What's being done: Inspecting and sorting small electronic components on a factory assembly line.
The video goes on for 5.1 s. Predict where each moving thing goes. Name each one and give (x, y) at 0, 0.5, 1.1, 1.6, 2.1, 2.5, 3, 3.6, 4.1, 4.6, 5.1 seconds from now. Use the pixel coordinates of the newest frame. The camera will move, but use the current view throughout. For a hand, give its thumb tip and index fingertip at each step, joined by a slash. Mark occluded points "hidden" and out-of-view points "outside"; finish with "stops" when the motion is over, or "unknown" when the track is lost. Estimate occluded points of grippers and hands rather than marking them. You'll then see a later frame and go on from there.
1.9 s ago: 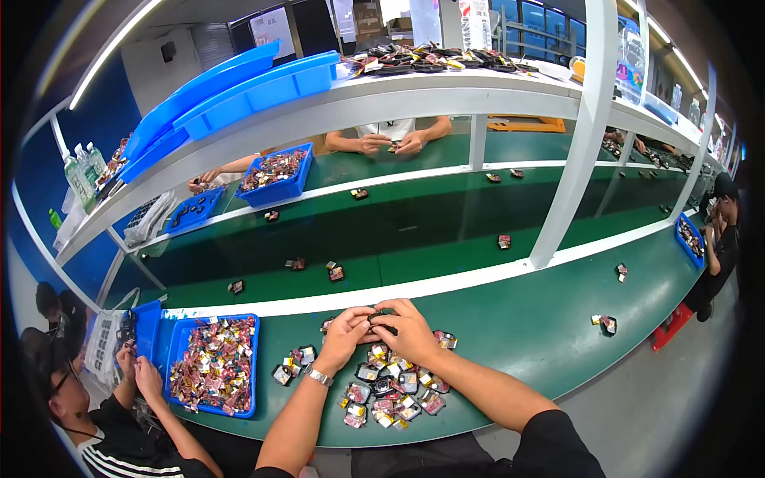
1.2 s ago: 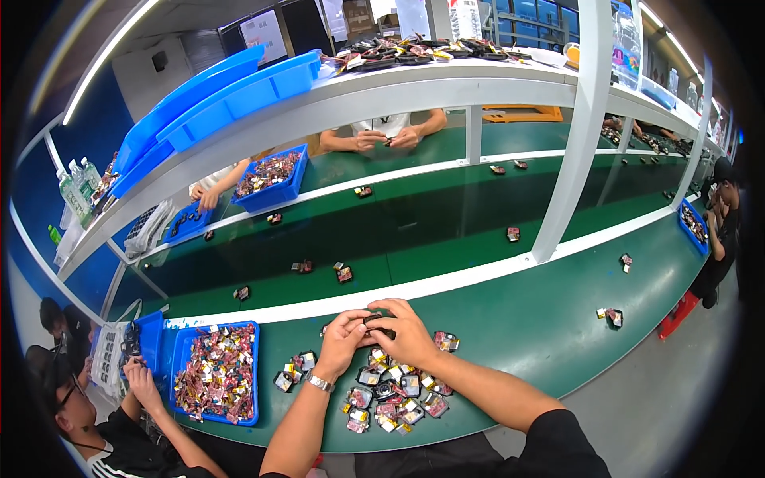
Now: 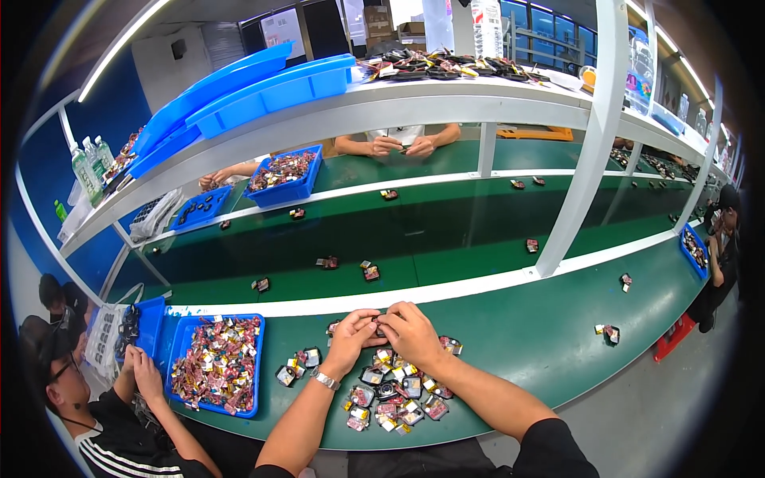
black casing with pink circuit board and battery: (380, 324) (389, 321) (396, 319) (397, 320) (438, 261) (508, 249) stops
black casing with pink circuit board and battery: (371, 272) (371, 272) (371, 272) (371, 272) (371, 272) (345, 289) (295, 358) (340, 338) (357, 336) (370, 331) (382, 327)
right hand: (383, 326)/(383, 320) (385, 323)/(383, 314) (384, 329)/(383, 323) (384, 325)/(383, 320) (447, 249)/(454, 243) (406, 280)/(415, 255) (395, 327)/(380, 306) (389, 330)/(386, 322) (387, 335)/(386, 329) (383, 334)/(384, 328) (381, 333)/(380, 326)

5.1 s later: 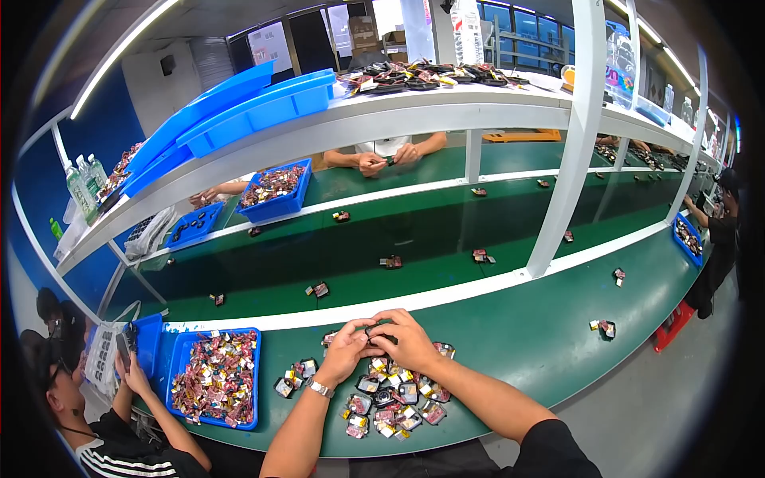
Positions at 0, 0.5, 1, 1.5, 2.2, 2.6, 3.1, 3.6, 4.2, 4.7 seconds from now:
right hand: (376, 341)/(375, 335) (376, 343)/(372, 335) (379, 339)/(375, 330) (378, 336)/(375, 330) (375, 335)/(373, 325) (379, 333)/(380, 324) (395, 308)/(397, 302) (378, 331)/(380, 323) stops

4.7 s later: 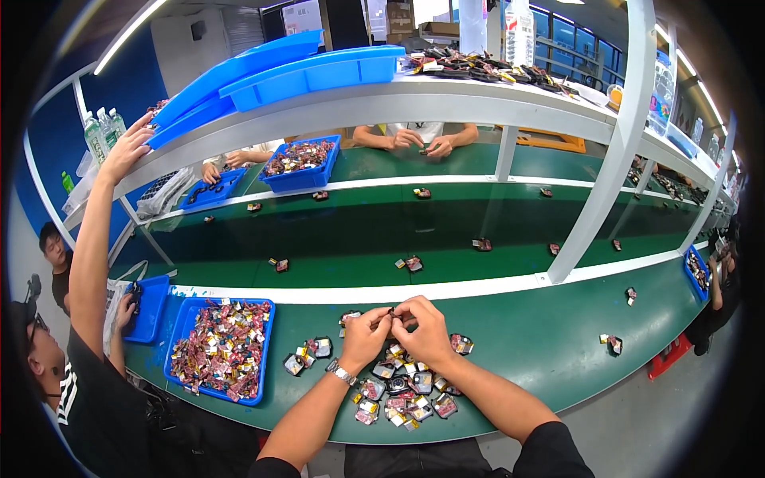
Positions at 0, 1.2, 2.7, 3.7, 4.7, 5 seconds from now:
black casing with pink circuit board and battery: (396, 314) (537, 268) stops
black casing with pink circuit board and battery: (482, 244) (498, 243) (422, 326) (398, 326) (391, 326) (387, 326)
right hand: (396, 320)/(398, 312) (503, 243)/(511, 238) (396, 329)/(398, 323) (401, 332)/(402, 326) (398, 332)/(394, 322) (398, 331)/(394, 321)

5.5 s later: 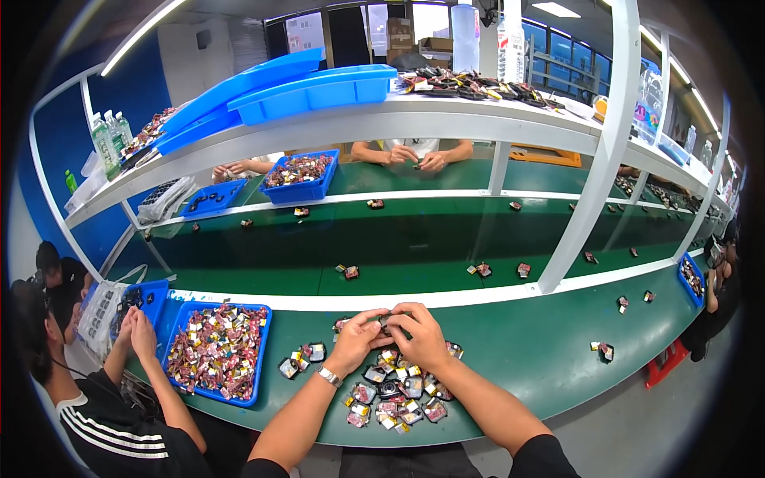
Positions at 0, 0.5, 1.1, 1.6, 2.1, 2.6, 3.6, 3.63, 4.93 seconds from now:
black casing with pink circuit board and battery: (524, 270) (524, 270) (524, 270) (524, 270) (524, 270) (543, 269) (562, 268) (563, 270) (573, 281)
black casing with pink circuit board and battery: (385, 325) (383, 326) (387, 322) (439, 280) (467, 276) stops
black casing with pink circuit board and battery: (482, 269) (482, 269) (482, 269) (482, 269) (518, 267) (480, 358) (403, 335) (406, 337) (399, 318)
left hand: (379, 323)/(386, 312) (379, 324)/(387, 314) (382, 323)/(386, 315) (378, 321)/(382, 313) (380, 323)/(383, 317) (393, 337)/(406, 335) (355, 321)/(361, 315) (356, 322)/(363, 316) (376, 327)/(376, 312)
right hand: (392, 328)/(391, 321) (391, 328)/(391, 320) (391, 324)/(391, 312) (445, 271)/(452, 266) (506, 273)/(519, 259) (422, 357)/(416, 324) (555, 266)/(559, 266) (559, 266)/(563, 267) (565, 278)/(568, 270)

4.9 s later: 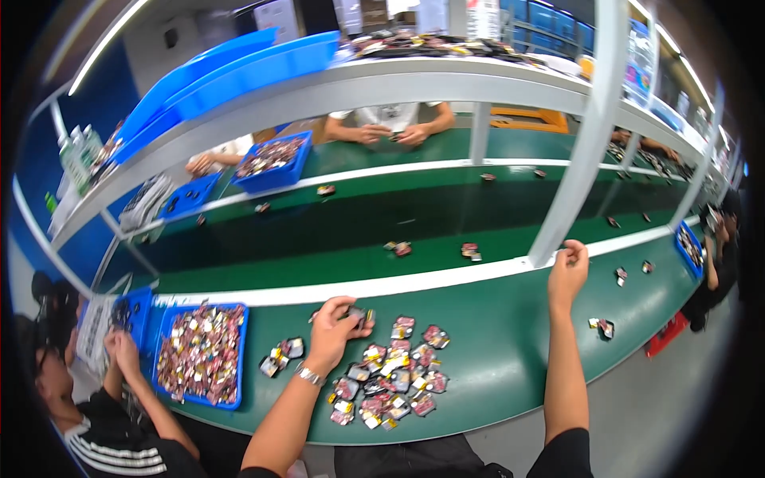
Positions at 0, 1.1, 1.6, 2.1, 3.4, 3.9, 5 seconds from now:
black casing with pink circuit board and battery: (567, 255) (603, 240) stops
right hand: (558, 251)/(560, 242) (387, 320)/(375, 318) (374, 322)/(374, 316) (372, 324)/(370, 320) (367, 325)/(362, 317) (368, 327)/(362, 317) (368, 319)/(366, 310)

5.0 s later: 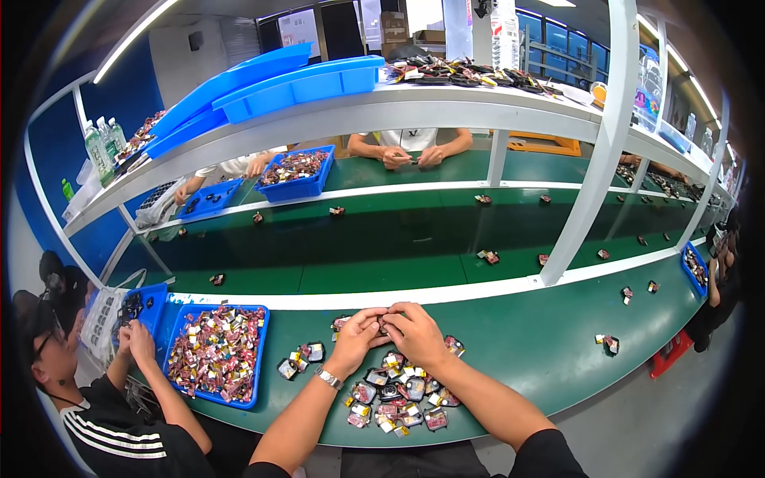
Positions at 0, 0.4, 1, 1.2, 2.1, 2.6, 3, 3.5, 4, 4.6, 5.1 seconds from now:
black casing with pink circuit board and battery: (382, 324) (399, 320) (440, 268) (448, 276) stops
black casing with pink circuit board and battery: (490, 257) (490, 257) (490, 257) (499, 249) (305, 375) (355, 358) (374, 352) (389, 345) (395, 344) stops
left hand: (378, 322)/(384, 312) (380, 322)/(385, 314) (375, 325)/(379, 315) (382, 324)/(386, 317) (369, 309)/(383, 301) (380, 321)/(388, 310) (386, 330)/(391, 310) (380, 323)/(389, 313) stops
right hand: (389, 327)/(388, 318) (387, 326)/(387, 317) (447, 260)/(450, 257) (508, 258)/(517, 245) (391, 328)/(382, 302) (393, 328)/(392, 321) (394, 328)/(396, 324) (393, 331)/(393, 324) (391, 333)/(391, 328) (390, 331)/(387, 324) (390, 332)/(385, 323)

